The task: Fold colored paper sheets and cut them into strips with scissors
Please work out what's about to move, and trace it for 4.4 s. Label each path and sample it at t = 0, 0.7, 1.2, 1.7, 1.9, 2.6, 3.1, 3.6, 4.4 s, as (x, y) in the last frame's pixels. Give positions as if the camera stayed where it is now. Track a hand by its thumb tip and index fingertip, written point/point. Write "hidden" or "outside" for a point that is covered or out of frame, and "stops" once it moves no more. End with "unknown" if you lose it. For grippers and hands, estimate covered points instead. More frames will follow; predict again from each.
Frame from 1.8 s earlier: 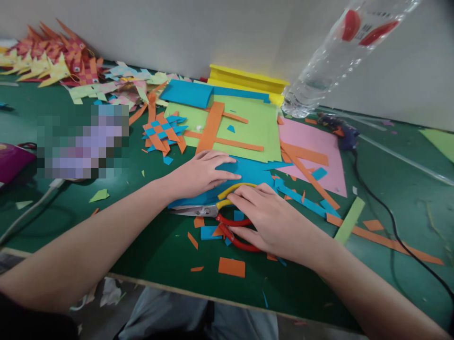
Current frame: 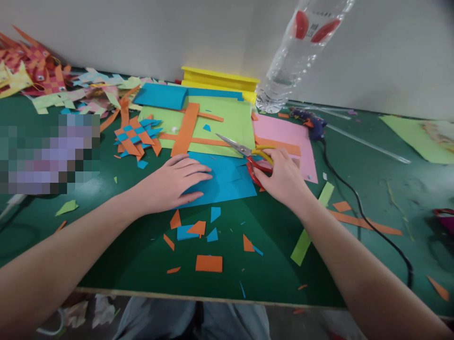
left hand: (204, 193)/(212, 179) (204, 190)/(213, 176) (203, 189)/(210, 178) (202, 187)/(207, 182) (203, 184)/(204, 184) (204, 188)/(203, 184) (205, 195)/(206, 180) (206, 188)/(204, 179) (205, 186)/(200, 187)
right hand: (256, 167)/(258, 155) (255, 165)/(253, 153) (233, 189)/(225, 182) (230, 191)/(226, 181) (230, 191)/(226, 181) (234, 187)/(226, 189) (232, 189)/(229, 192) stops

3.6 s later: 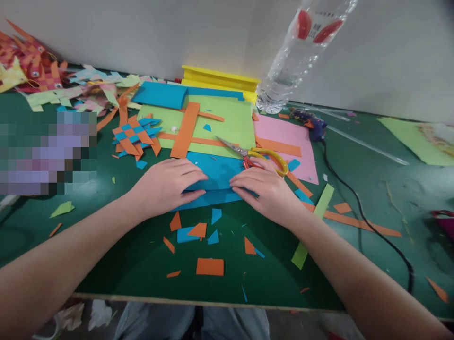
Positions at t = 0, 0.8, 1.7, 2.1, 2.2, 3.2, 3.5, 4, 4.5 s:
left hand: (207, 190)/(205, 180) (206, 188)/(200, 188) (205, 192)/(206, 178) (206, 192)/(208, 178) (206, 192)/(208, 178) (198, 187)/(191, 189) (197, 185)/(191, 189) (200, 185)/(193, 188) (205, 189)/(196, 185)
right hand: (235, 187)/(229, 192) (235, 188)/(232, 192) (237, 188)/(236, 193) (241, 189)/(238, 197) (241, 188)/(238, 196) (230, 205)/(233, 198) (234, 198)/(234, 195) (231, 196)/(236, 194) (231, 194)/(234, 189)

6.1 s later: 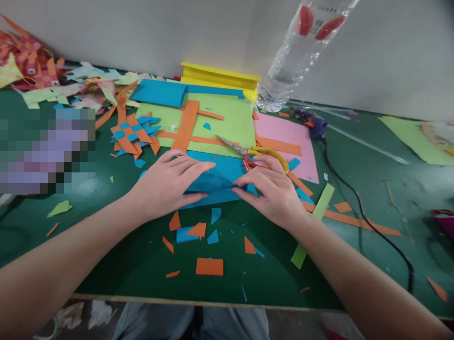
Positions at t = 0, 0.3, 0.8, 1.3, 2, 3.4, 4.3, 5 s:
long blue paper strip: (220, 182) (220, 191) (218, 187) (218, 189) (220, 190) (218, 195) stops
left hand: (208, 190)/(211, 170) (215, 199)/(212, 188) (210, 191)/(205, 188) (210, 192)/(205, 191) (212, 195)/(213, 186) (216, 198)/(208, 199) stops
right hand: (235, 186)/(239, 189) (232, 194)/(232, 198) (226, 195)/(228, 188) (226, 194)/(228, 197) (227, 195)/(230, 200) (224, 203)/(228, 206) (225, 202)/(232, 208) (226, 201)/(235, 211)

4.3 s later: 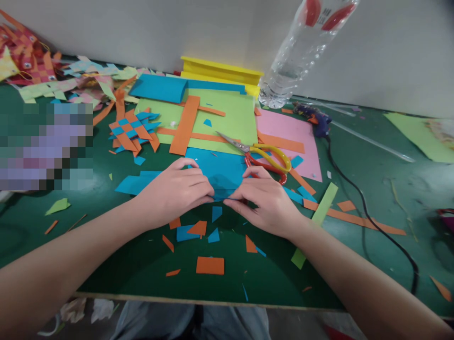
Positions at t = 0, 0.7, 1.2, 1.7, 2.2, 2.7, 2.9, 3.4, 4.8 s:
long blue paper strip: (220, 194) (220, 194) (221, 200) (222, 201) (220, 201) (221, 195) (221, 194) (222, 186) (225, 178)
left hand: (217, 197)/(209, 198) (218, 197)/(208, 199) (220, 201)/(211, 202) (223, 204)/(214, 205) (221, 202)/(211, 203) (218, 198)/(210, 197) (217, 197)/(208, 197) (214, 195)/(205, 193) (211, 186)/(200, 184)
right hand: (226, 201)/(233, 206) (227, 200)/(237, 210) (224, 205)/(229, 207) (224, 205)/(226, 211) (224, 207)/(224, 210) (227, 199)/(231, 204) (226, 199)/(232, 203) (233, 192)/(237, 196) (245, 177)/(244, 181)

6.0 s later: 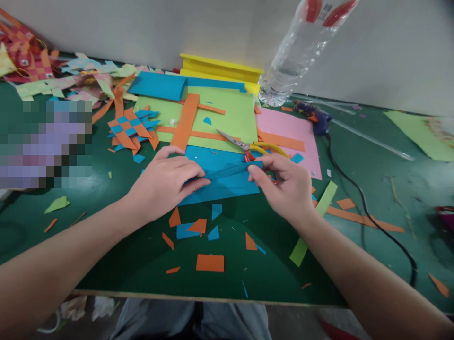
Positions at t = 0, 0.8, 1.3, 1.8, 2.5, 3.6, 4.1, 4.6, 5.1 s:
long blue paper strip: (227, 172) (229, 182) (232, 187) (235, 180) (246, 168) (253, 157) (262, 152) (290, 183) (298, 183)
left hand: (209, 181)/(198, 182) (219, 190)/(206, 192) (220, 192)/(209, 193) (216, 189)/(207, 189) (213, 179)/(207, 173) (208, 174)/(201, 172) (208, 172)/(199, 174) (221, 188)/(215, 190) (225, 194)/(218, 192)
right hand: (251, 167)/(253, 179) (233, 193)/(234, 186) (230, 190)/(230, 194) (236, 179)/(237, 187) (251, 164)/(251, 169) (266, 151)/(262, 170) (285, 146)/(279, 159) (224, 199)/(226, 183) (226, 197)/(234, 195)

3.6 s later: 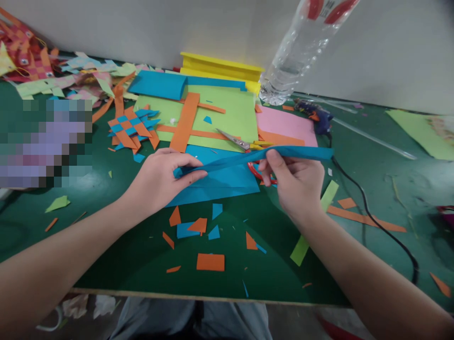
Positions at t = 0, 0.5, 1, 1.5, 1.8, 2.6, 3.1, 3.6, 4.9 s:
long blue paper strip: (254, 156) (263, 151) (291, 183) (299, 182) (302, 181) (304, 180) (306, 181) stops
left hand: (208, 173)/(201, 171) (208, 171)/(199, 174) (221, 188)/(215, 189) (226, 193)/(218, 191) (223, 193)/(215, 195) (222, 195)/(213, 196) (225, 192)/(213, 196) (226, 198)/(217, 196) (222, 197)/(216, 204)
right hand: (267, 150)/(263, 169) (286, 145)/(280, 158) (225, 198)/(227, 182) (227, 196)/(234, 194) (227, 194)/(233, 194) (227, 193)/(230, 194) (226, 192)/(232, 193) (223, 201)/(232, 198) (222, 202)/(229, 202)

